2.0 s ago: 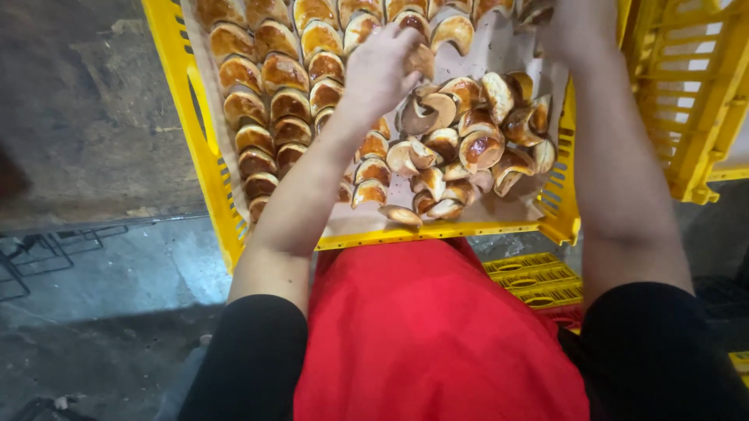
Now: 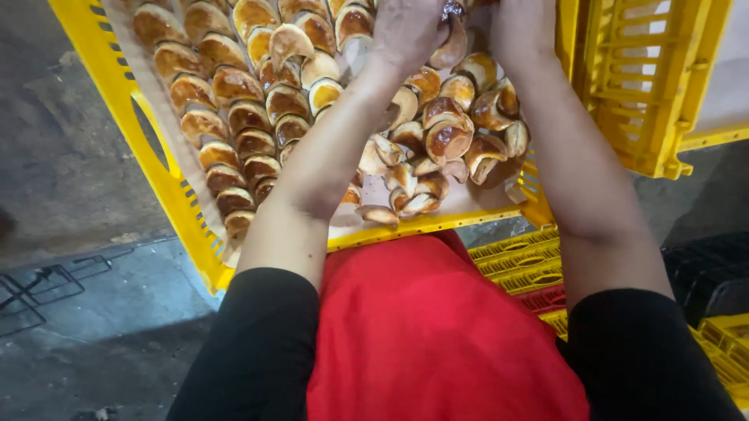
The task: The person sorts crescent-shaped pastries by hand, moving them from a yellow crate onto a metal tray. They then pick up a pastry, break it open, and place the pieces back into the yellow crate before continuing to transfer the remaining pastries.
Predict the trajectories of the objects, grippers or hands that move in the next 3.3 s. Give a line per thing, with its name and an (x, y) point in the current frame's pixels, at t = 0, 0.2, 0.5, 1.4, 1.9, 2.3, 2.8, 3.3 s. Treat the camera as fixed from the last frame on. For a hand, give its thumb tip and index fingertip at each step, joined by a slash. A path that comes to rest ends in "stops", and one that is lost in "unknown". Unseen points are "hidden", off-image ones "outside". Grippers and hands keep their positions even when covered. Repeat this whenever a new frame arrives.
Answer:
dark glazed crescent pastry: (453, 9) (444, 20) (431, 36) (431, 36) (431, 36) (431, 36) (431, 36) hidden
golden crescent pastry: (423, 84) (423, 84) (423, 84) (418, 105) (339, 69) (393, 49) (401, 62) (401, 62)
dark glazed crescent pastry: hidden hidden hidden hidden (378, 72) (356, 79) (358, 64) (361, 68)

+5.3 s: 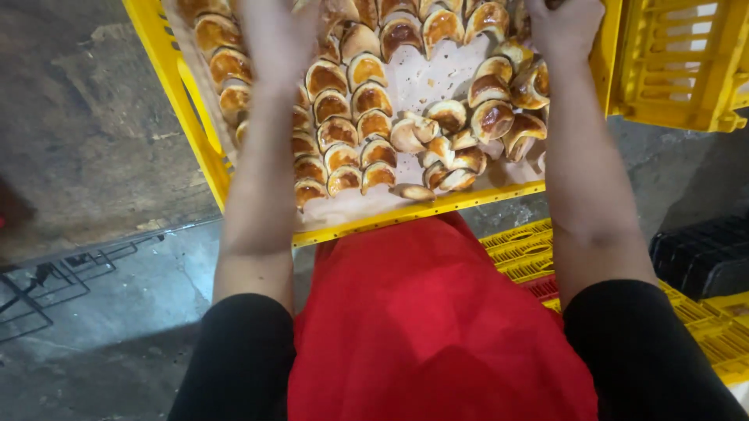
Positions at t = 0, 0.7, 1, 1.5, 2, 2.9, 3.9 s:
brown glazed crescent pastry: (489, 91) (493, 84) (433, 69) (419, 82) hidden hidden hidden
yellow crescent pastry: (515, 53) (510, 45) (519, 29) (444, 71) (444, 81) hidden hidden
rounded glossy pastry: (491, 119) (491, 119) (491, 119) (491, 119) (481, 104) (470, 48) hidden
right hand: outside/(546, 5) (508, 55)/(524, 31) (517, 50)/(532, 18) (469, 83)/(457, 62) (481, 108)/(488, 89) (494, 87)/(515, 54) (454, 96)/(452, 80)

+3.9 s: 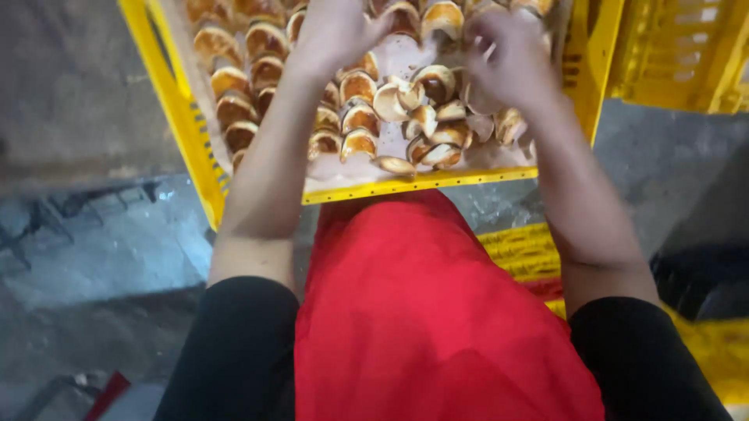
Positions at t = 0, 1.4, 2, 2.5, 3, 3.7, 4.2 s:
pale-edged crescent pastry: hidden (402, 72) (433, 16) hidden hidden hidden hidden
golden crescent pastry: hidden hidden (450, 70) (493, 72) (474, 5) (481, 33) (468, 32)
golden brown crescent pastry: hidden hidden hidden hidden hidden (541, 49) (507, 30)
right hand: (478, 54)/(478, 36) (407, 40)/(413, 20) (464, 79)/(463, 49) (484, 81)/(501, 59) (506, 20)/(519, 5) (535, 66)/(564, 34) (522, 18)/(539, 9)

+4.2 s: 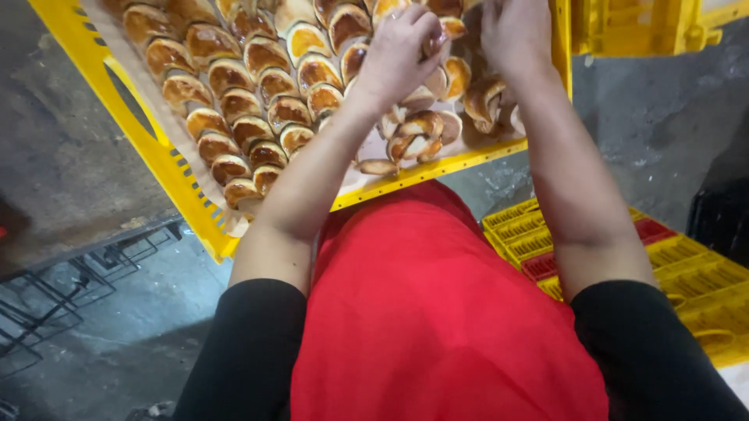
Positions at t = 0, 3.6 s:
left hand: (445, 44)/(437, 29) (497, 4)/outside
right hand: (491, 9)/outside (513, 68)/(530, 23)

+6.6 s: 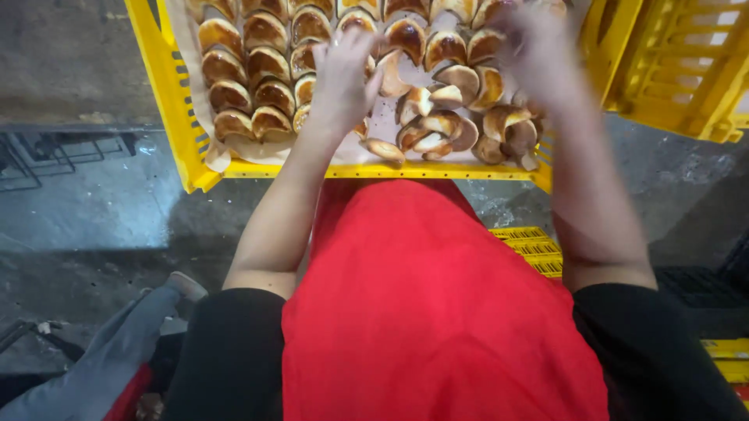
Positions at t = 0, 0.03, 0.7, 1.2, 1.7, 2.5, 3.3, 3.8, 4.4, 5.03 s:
glossy crescent pastry: (391, 74) (387, 75) (343, 78) (298, 89) hidden hidden hidden hidden hidden hidden
golden crescent pastry: hidden hidden hidden hidden (499, 90) (393, 74) (392, 80) (392, 80) hidden hidden
brown glazed crescent pastry: hidden hidden hidden hidden hidden (309, 30) (353, 75) (348, 43) hidden hidden
golden brown crescent pastry: hidden hidden hidden hidden hidden hidden (382, 120) (382, 120) (382, 120) (362, 117)
left hand: (388, 76)/(389, 41) (387, 85)/(391, 50) (338, 87)/(327, 76) (297, 76)/(290, 61) (371, 89)/(382, 71) (331, 45)/(319, 14) (360, 86)/(352, 53) (350, 60)/(341, 30) (444, 42)/(428, 38) (440, 72)/(449, 42)
right hand: (505, 44)/(502, 26) (489, 61)/(487, 41) (457, 61)/(463, 36) (367, 117)/(354, 85) (523, 97)/(512, 81) (404, 88)/(407, 51) (436, 87)/(456, 67) (435, 94)/(434, 49) (479, 102)/(475, 80) (491, 145)/(512, 111)

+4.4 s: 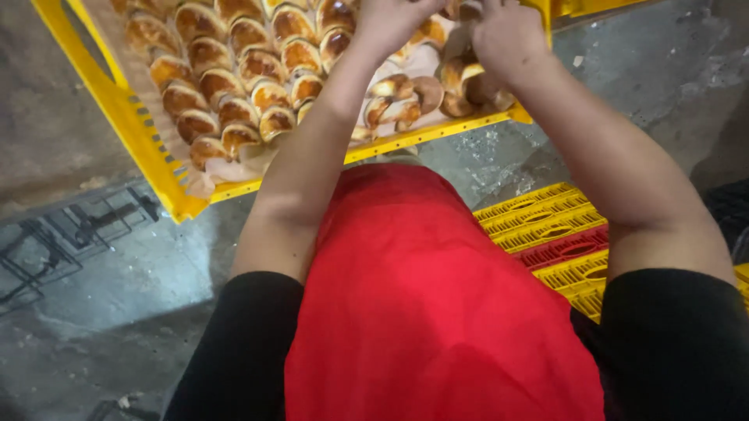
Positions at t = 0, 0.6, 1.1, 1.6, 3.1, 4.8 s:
orange glazed crescent pastry: hidden (511, 71) (412, 43) hidden hidden hidden
golden brown crescent pastry: (392, 87) (374, 90) (359, 93) (334, 83) (366, 88) hidden
left hand: outside/(426, 1) (445, 33)/outside (362, 109)/(374, 80) (344, 88)/(348, 69) (370, 98)/(374, 65) (384, 73)/(394, 60)
right hand: (491, 55)/(483, 33) (516, 86)/(532, 45) (414, 52)/(413, 18) unknown

